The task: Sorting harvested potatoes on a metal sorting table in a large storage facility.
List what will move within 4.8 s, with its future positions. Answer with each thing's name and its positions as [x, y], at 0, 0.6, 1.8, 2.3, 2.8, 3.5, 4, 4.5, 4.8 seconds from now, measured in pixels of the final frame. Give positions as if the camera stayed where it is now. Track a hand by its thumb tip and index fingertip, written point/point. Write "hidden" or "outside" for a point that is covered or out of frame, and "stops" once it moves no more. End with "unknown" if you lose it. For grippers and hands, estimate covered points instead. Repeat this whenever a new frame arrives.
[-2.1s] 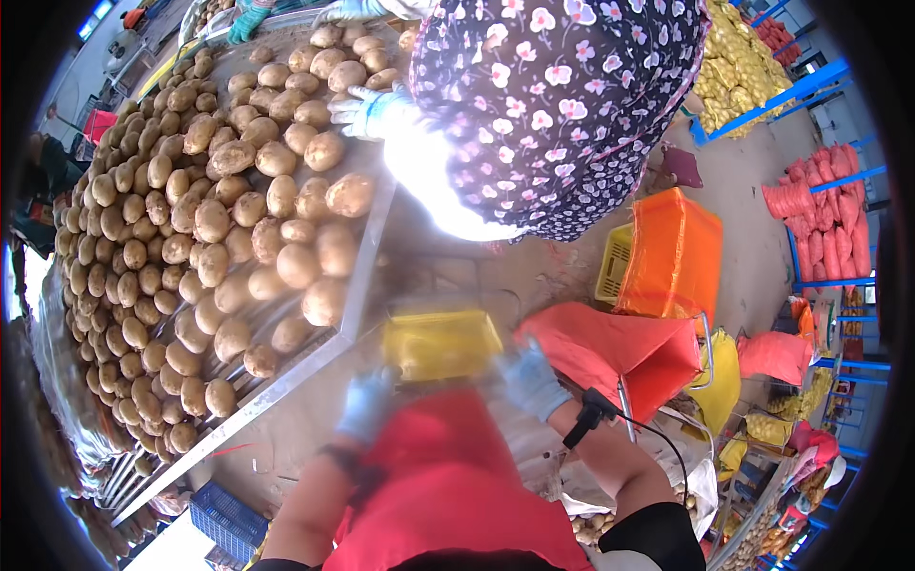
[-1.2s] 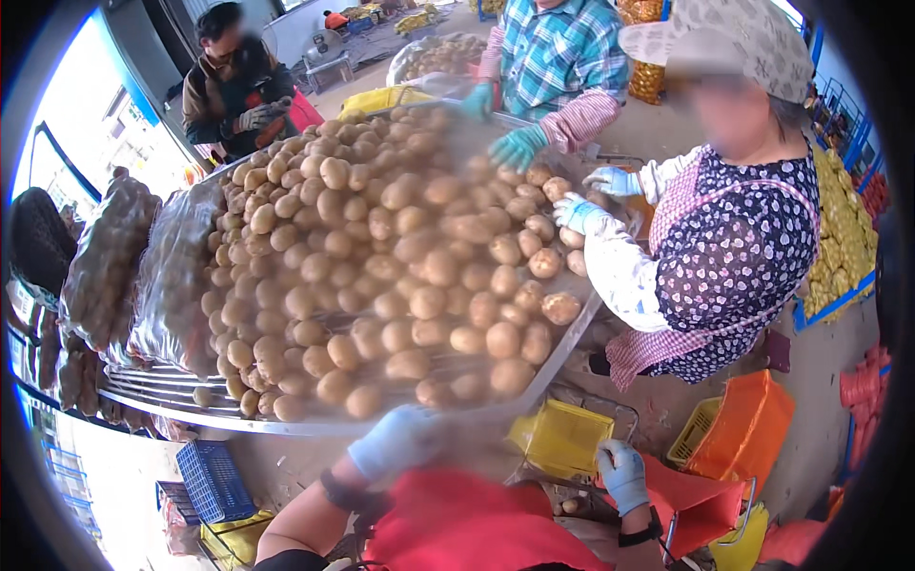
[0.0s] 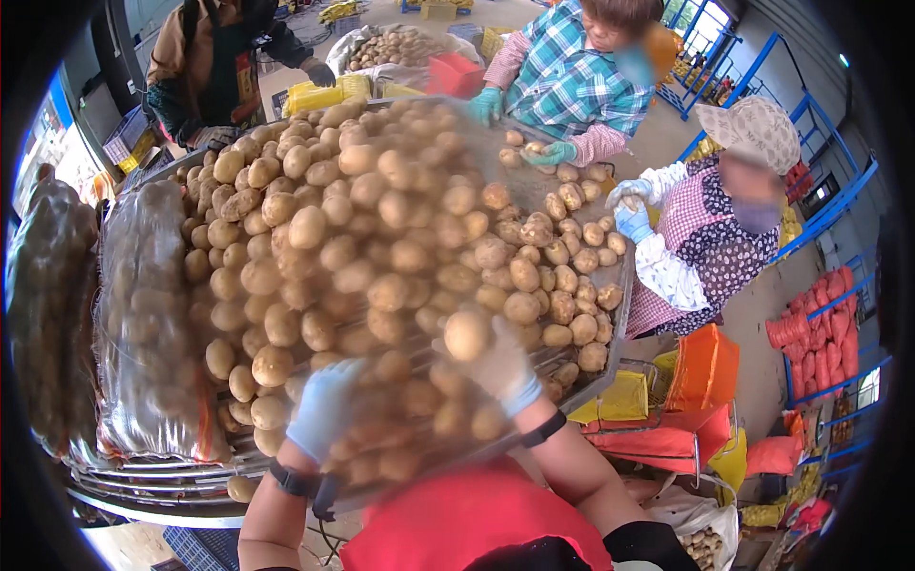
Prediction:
round pale potato: [466, 335] [498, 419] stops
small tan potato: hidden hidden [484, 311] [619, 394] hidden hidden hidden hidden hidden
small tan potato: hidden hidden hidden [498, 346] [494, 346] [637, 400] hidden hidden hidden
oval tan potato: hidden hidden hidden hidden hidden [546, 346] [545, 344] [567, 379] [621, 406]
left hand: [371, 393]/[372, 369] [483, 350]/[494, 342] [440, 423]/[438, 406] [397, 396]/[395, 383] [450, 404]/[451, 385] [415, 389]/[414, 376] [429, 402]/[428, 386] [446, 396]/[451, 379] [432, 397]/[434, 380]
right hand: [442, 365]/[443, 328] [516, 381]/[480, 372] [481, 310]/[486, 294] [636, 382]/[622, 376] [500, 362]/[506, 335] [633, 394]/[640, 391] [550, 348]/[553, 326] [592, 369]/[579, 355] [628, 380]/[624, 380]

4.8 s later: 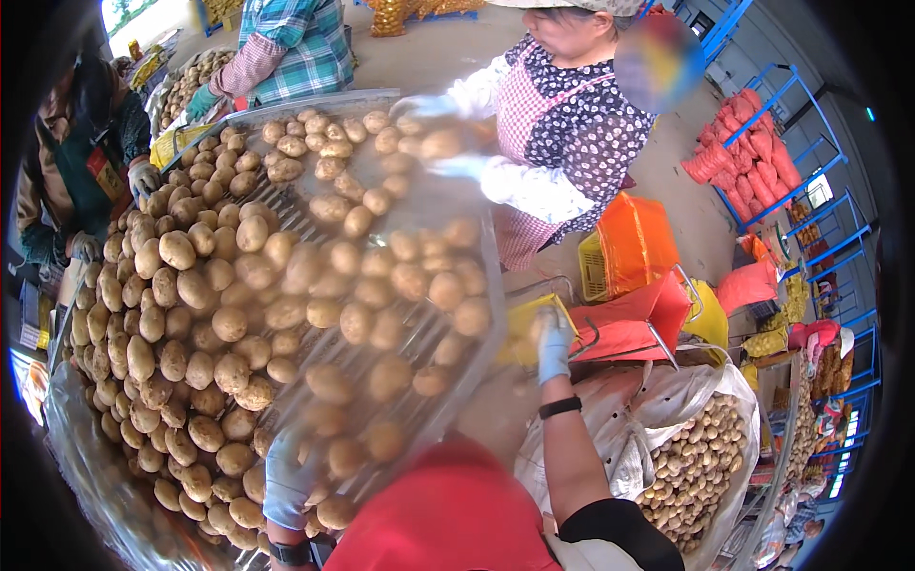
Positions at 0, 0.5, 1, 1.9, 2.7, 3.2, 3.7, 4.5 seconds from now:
rough brown potato: hidden hidden hidden [410, 296] [517, 315] hidden hidden hidden
left hand: [317, 450]/[310, 433] [323, 449]/[312, 430] [315, 443]/[304, 425] [328, 426]/[320, 406] [280, 463]/[262, 436] [244, 542]/[228, 537] [199, 503]/[163, 500] [184, 502]/[167, 486]
right hand: [527, 309]/[525, 308] [340, 282]/[345, 246] [340, 271]/[347, 260] [435, 282]/[403, 287] [496, 325]/[512, 301] [304, 511]/[281, 504] [378, 314]/[368, 294] [281, 418]/[286, 437]

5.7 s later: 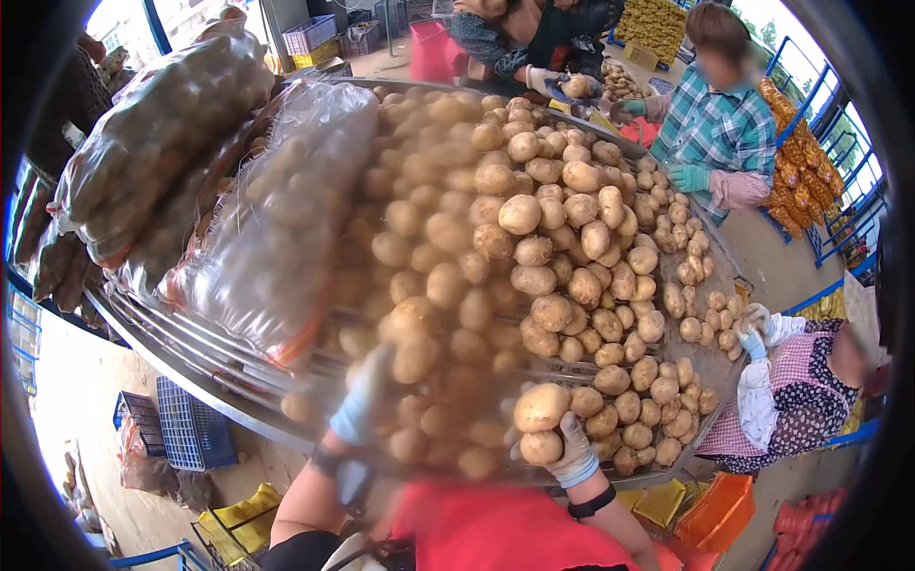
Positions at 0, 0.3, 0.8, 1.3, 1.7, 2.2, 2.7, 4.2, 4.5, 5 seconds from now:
round tan potato: [540, 447] [531, 454] [553, 442] [640, 503] hidden hidden hidden hidden hidden hidden
large oval potato: [542, 407] [535, 416] [573, 402] [669, 488] hidden hidden hidden hidden hidden hidden
round yellowish potato: hidden [424, 381] [477, 354] [657, 466] [631, 458] [629, 438] [627, 456] hidden hidden hidden
large tan potato: hidden hidden hidden hidden hidden hidden hidden [443, 393] [564, 410] [566, 426]
left hand: [386, 341]/[423, 344] [468, 420]/[459, 391] [446, 336]/[500, 352] [658, 481]/[661, 447] [643, 426]/[643, 454] [639, 411]/[637, 442] [639, 435]/[631, 439] [422, 382]/[450, 374] [395, 416]/[389, 384] [312, 418]/[304, 386]
right hand: [574, 415]/[527, 387] [578, 410]/[514, 402] [612, 408]/[550, 391] [672, 502]/[664, 475] [650, 474]/[667, 460] [643, 445]/[652, 430] [615, 449]/[627, 436] [450, 426]/[464, 372] [581, 389]/[550, 394] [586, 400]/[566, 399]

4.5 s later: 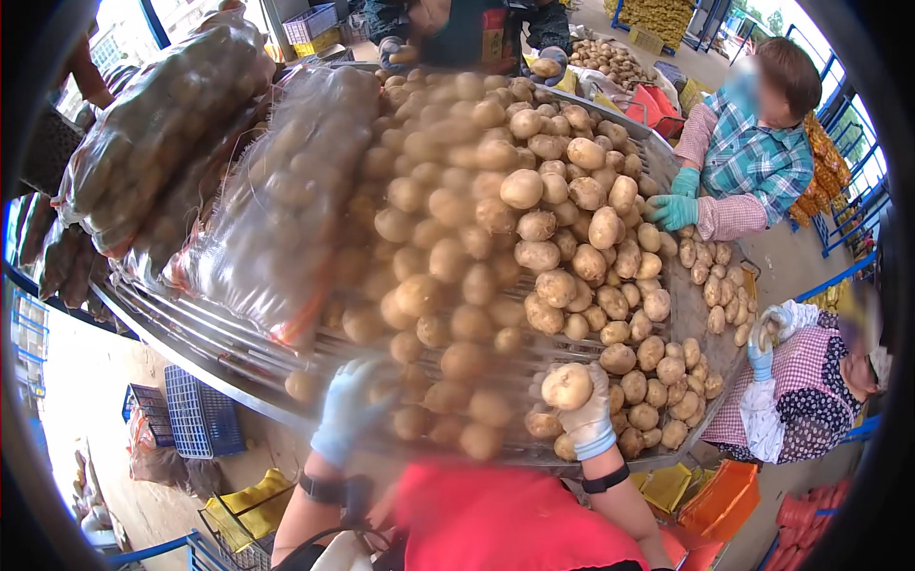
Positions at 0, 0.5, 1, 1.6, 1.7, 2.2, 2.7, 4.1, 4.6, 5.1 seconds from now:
large tan potato: [568, 387] [570, 403] [499, 432] [564, 437] [565, 441] [559, 457] [562, 447] [579, 450] [577, 428] [605, 481]
oval pale potato: [302, 385] [289, 379] [497, 380] [578, 391] [580, 396] [572, 415] [574, 403] [595, 406] [610, 379] [647, 446]
golden potato: hidden hidden hidden [459, 310] [466, 317] [402, 305] [451, 325] hidden hidden hidden
plump brown potato: hidden hidden hidden hidden hidden hidden hidden [376, 295] [555, 379] [614, 419]
left hand: [398, 396]/[392, 363] [316, 400]/[308, 369] [488, 405]/[490, 345] [433, 295]/[472, 298] [439, 301]/[479, 305] [416, 315]/[394, 289] [427, 314]/[464, 308] [380, 291]/[370, 275] [536, 364]/[538, 369] [609, 428]/[608, 398]
right hand: [585, 365]/[553, 371] [590, 377]/[570, 375] [517, 373]/[482, 375] [589, 405]/[564, 387] [592, 408]/[563, 392] [582, 423]/[555, 415] [588, 415]/[562, 403] [610, 414]/[574, 413] [612, 394]/[570, 378] [641, 454]/[617, 435]

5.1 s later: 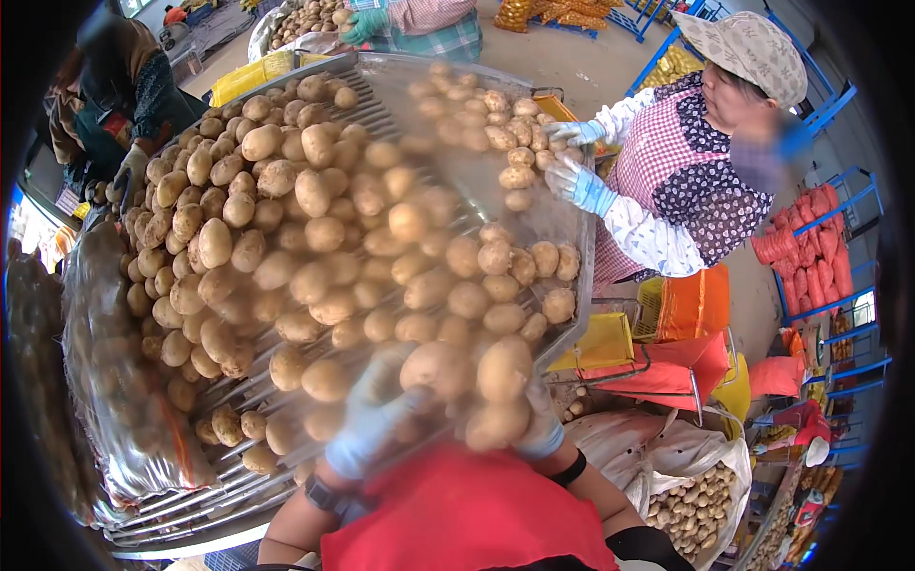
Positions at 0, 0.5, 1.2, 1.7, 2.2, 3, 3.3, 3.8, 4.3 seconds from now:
oval pale potato: [505, 368] [487, 376] hidden hidden hidden hidden hidden hidden hidden
oblong tan potato: hidden [510, 201] [510, 201] [529, 189] [499, 213] [507, 201] stops
left hand: [427, 391]/[421, 351] [444, 399]/[429, 358] [436, 365]/[436, 336] [225, 447]/[209, 438] [235, 478]/[226, 475] [236, 480]/[232, 478] [232, 466]/[227, 463] [238, 470]/[234, 463] [291, 450]/[269, 435]
right hand: [515, 373]/[475, 369] [514, 385]/[470, 374] [450, 367]/[453, 338] [527, 191]/[519, 186] [521, 197]/[521, 196] [500, 210]/[497, 195] [331, 454]/[309, 442] [472, 347]/[454, 333] [396, 393]/[370, 365]

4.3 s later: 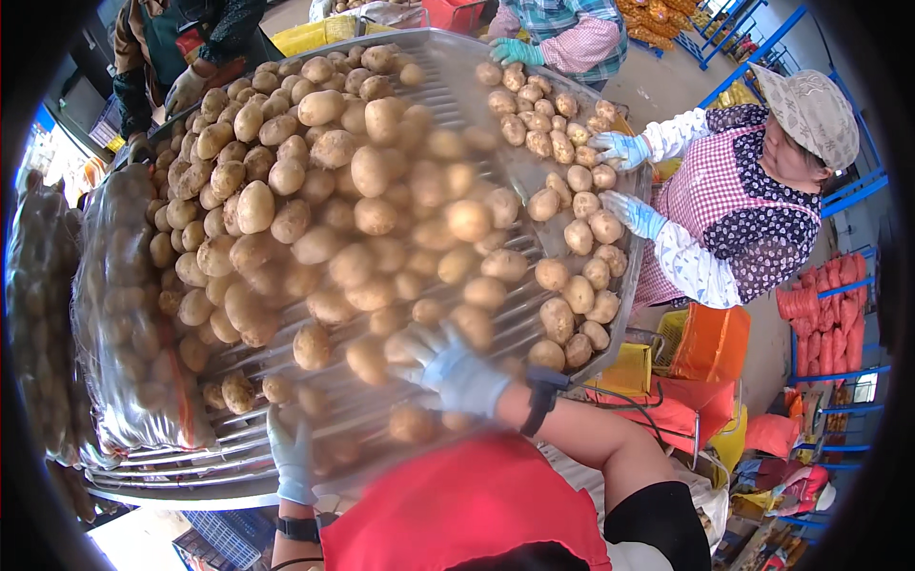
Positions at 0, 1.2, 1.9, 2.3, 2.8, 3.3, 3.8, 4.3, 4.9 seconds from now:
large round potato: hidden hidden [582, 335] [617, 411] [581, 444] [612, 238] [590, 212] [585, 224] [585, 224]
left hand: [299, 422]/[278, 404] [469, 407]/[460, 351] [427, 378]/[423, 346] [486, 387]/[494, 330] [472, 393]/[496, 346] [420, 362]/[432, 355] [394, 348]/[407, 348] [399, 361]/[407, 356] [440, 363]/[417, 322]
right hand: [420, 385]/[399, 352] [559, 315]/[570, 291] [521, 313]/[515, 291] [480, 390]/[509, 312] [466, 410]/[502, 334] [575, 232]/[601, 227] [572, 220]/[594, 226] [514, 276]/[512, 250] [488, 411]/[480, 372]

